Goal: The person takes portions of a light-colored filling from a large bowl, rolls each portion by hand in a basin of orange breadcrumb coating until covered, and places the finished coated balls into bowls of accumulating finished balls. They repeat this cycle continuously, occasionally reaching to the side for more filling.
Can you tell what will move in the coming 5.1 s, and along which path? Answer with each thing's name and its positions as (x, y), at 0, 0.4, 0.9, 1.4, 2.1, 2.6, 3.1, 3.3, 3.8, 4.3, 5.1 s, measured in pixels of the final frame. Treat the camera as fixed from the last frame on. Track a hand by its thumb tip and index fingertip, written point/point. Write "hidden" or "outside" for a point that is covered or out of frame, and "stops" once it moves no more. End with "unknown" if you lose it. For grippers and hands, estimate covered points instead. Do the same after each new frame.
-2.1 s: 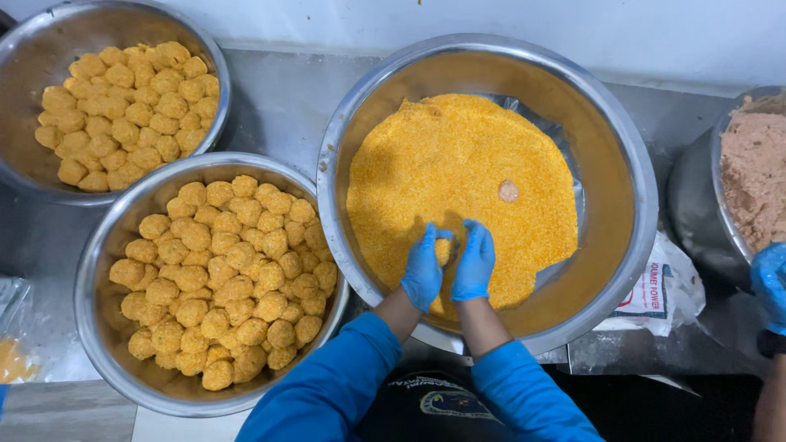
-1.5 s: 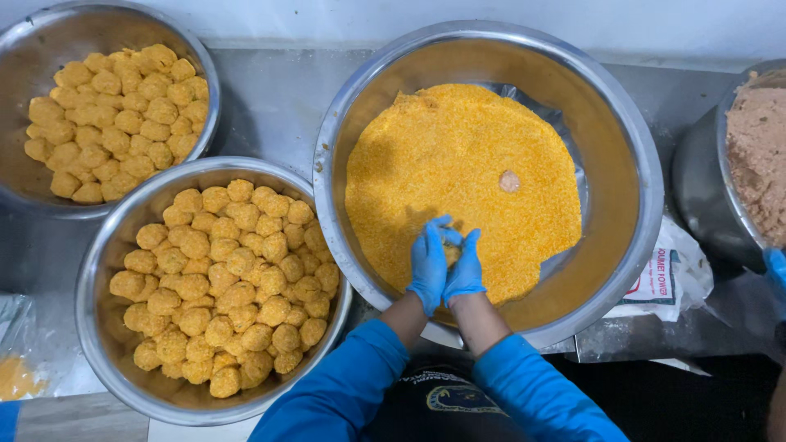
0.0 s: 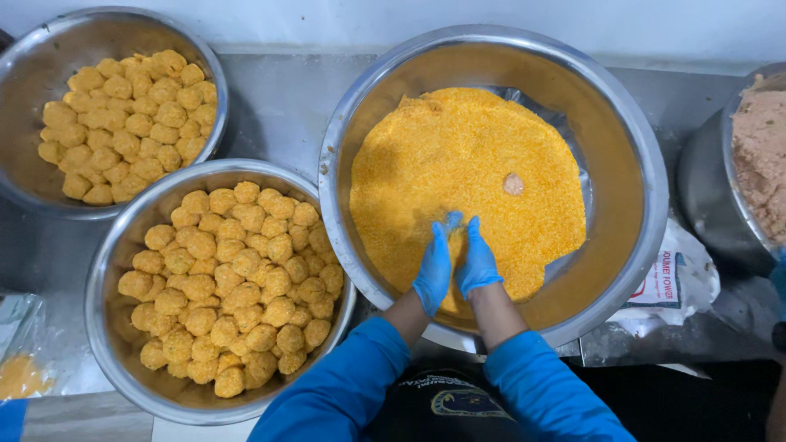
breadcrumb-coated filling ball: (456, 243) (450, 250) (451, 247) (453, 252) (449, 240) (452, 212) (161, 268) (87, 315) hidden hidden hidden
breadcrumb-coated filling ball: hidden hidden hidden hidden hidden hidden hidden hidden hidden (407, 191) (378, 192)
left hand: (433, 225)/(455, 217) (433, 220)/(452, 229) (436, 221)/(453, 221) (436, 232)/(453, 224) (418, 217)/(443, 205) (428, 191)/(456, 189) (150, 248)/(167, 250) (64, 285)/(95, 291) (74, 227)/(71, 235) (342, 207)/(329, 187) (375, 182)/(372, 170)
right hand: (475, 223)/(454, 222) (473, 235)/(451, 233) (472, 235)/(446, 231) (479, 238)/(454, 241) (482, 213)/(454, 212) (499, 202)/(482, 195) (399, 206)/(388, 206) (390, 203)/(380, 206) (391, 196)/(386, 199) (345, 237)/(380, 212) (429, 189)/(432, 197)

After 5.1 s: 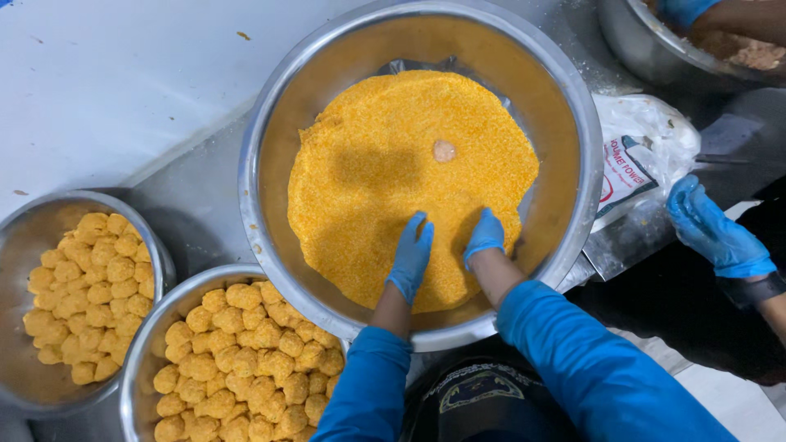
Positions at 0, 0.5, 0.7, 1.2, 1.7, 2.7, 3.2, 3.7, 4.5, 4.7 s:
breadcrumb-coated filling ball: (440, 231) (423, 241) (417, 245) (430, 255) (432, 258) (401, 262) (415, 242) (430, 248) (425, 242) (432, 243)
left hand: (431, 222)/(419, 210) (428, 258)/(413, 246) (400, 252)/(424, 241) (414, 251)/(412, 235) (417, 251)/(418, 240) (383, 250)/(392, 247) (385, 239)/(407, 220) (403, 229)/(425, 226) (407, 225)/(431, 219) (404, 232)/(421, 221)
right hand: (483, 198)/(487, 201) (425, 221)/(443, 195) (418, 264)/(417, 235) (434, 226)/(422, 233) (436, 230)/(417, 239) (426, 244)/(441, 213) (425, 214)/(405, 224) (438, 222)/(422, 229) (428, 221)/(421, 223) (443, 214)/(422, 227)

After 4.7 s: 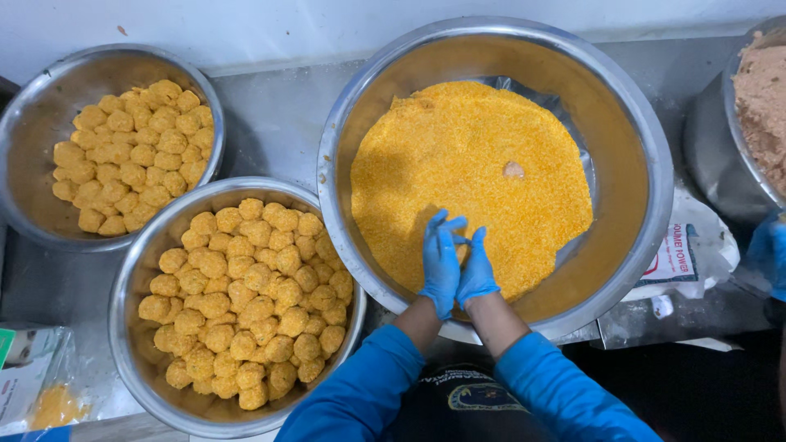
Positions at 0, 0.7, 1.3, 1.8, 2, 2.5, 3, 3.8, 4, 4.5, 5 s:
breadcrumb-coated filling ball: (462, 253) (456, 247) (479, 241) (339, 222) (286, 220) hidden hidden hidden hidden hidden hidden
breadcrumb-coated filling ball: (513, 169) (513, 169) (513, 169) (513, 169) (513, 169) (513, 169) (493, 178) (464, 189) (446, 211) (439, 218) (438, 205)
left hand: (444, 230)/(461, 227) (432, 221)/(462, 226) (466, 210)/(490, 217) (316, 217)/(342, 203) (286, 225)/(314, 201) (452, 182)/(425, 180) (460, 153)/(454, 151) (438, 198)/(464, 200) (424, 205)/(441, 201) (418, 202)/(433, 200) (425, 195)/(440, 195)
right hand: (483, 231)/(456, 235) (477, 223)/(463, 222) (499, 221)/(487, 220) (473, 206)/(465, 208) (473, 201)/(465, 204) (456, 192)/(462, 191) (517, 125)/(504, 131) (454, 196)/(451, 191) (456, 216)/(459, 201) (456, 205)/(449, 202) (447, 192)/(439, 196)

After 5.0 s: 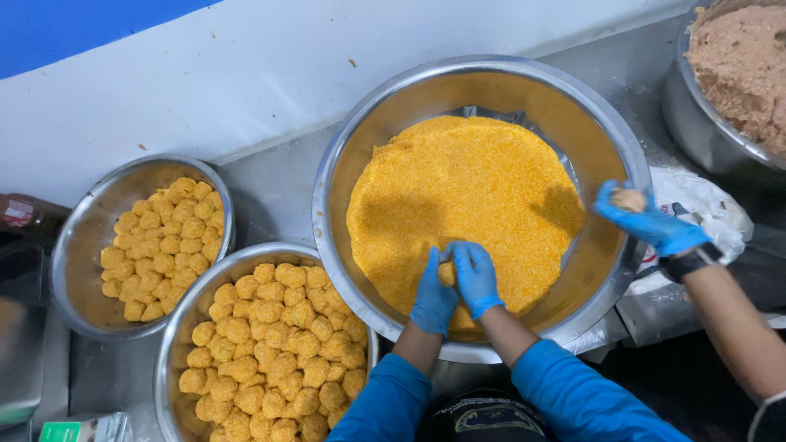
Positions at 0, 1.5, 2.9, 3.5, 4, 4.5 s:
breadcrumb-coated filling ball: (447, 270) (452, 267) hidden (471, 270) (453, 268) (473, 267)
left hand: (433, 254)/(451, 250) (436, 253)/(461, 246) (464, 253)/(474, 244) (467, 252)/(481, 245) (439, 257)/(452, 253) (447, 251)/(469, 247)
right hand: (457, 248)/(449, 253) (451, 264)/(454, 258) (454, 266)/(448, 257) (478, 250)/(469, 251) (489, 248)/(489, 251) (486, 242)/(473, 252)

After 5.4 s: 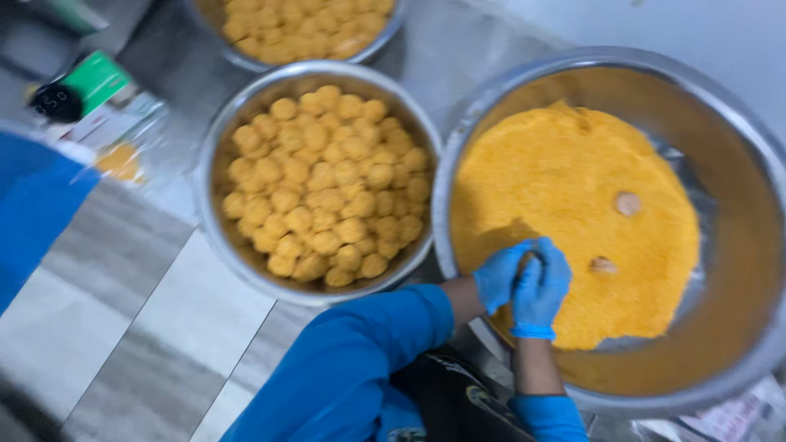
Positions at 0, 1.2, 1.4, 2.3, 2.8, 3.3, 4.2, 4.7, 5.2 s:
breadcrumb-coated filling ball: (602, 265) (602, 265) (602, 265) (584, 246) (576, 236) hidden hidden (573, 246) (601, 256)
left hand: (532, 252)/(548, 251) (513, 230)/(503, 209) (510, 238)/(495, 208) (542, 200)/(556, 218) (527, 212)/(535, 216) (551, 219)/(560, 226) (578, 241)/(575, 217) (547, 221)/(549, 234) (557, 227)/(556, 238)
right hand: (538, 262)/(544, 249) (477, 274)/(501, 253) (482, 254)/(499, 243) (570, 209)/(565, 207) (567, 235)/(556, 229) (558, 236)/(559, 224) (593, 225)/(578, 217) (568, 246)/(548, 229) (570, 248)/(550, 238)

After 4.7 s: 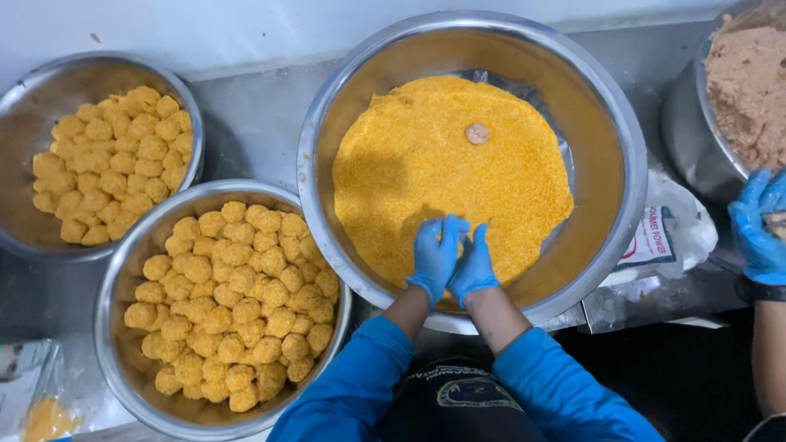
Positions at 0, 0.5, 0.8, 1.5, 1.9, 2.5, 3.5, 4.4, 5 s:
breadcrumb-coated filling ball: (461, 249) (469, 244) (472, 237) (463, 236) (470, 231) hidden hidden hidden hidden
breadcrumb-coated filling ball: hidden hidden hidden (495, 209) (495, 209) (495, 209) (493, 146) (471, 156) (460, 216)
left hand: (443, 215)/(458, 223) (453, 218)/(464, 223) (456, 214)/(476, 221) (444, 210)/(471, 212) (454, 203)/(469, 199) (330, 248)/(367, 216) (439, 176)/(435, 173) (428, 171)/(447, 175) (433, 200)/(459, 201)
right hand: (482, 221)/(454, 217) (485, 221)/(462, 225) (485, 217)/(467, 220) (481, 208)/(466, 216) (477, 206)/(465, 213) (456, 214)/(451, 214) (497, 140)/(492, 137) (467, 173)/(463, 146) (465, 205)/(460, 203)

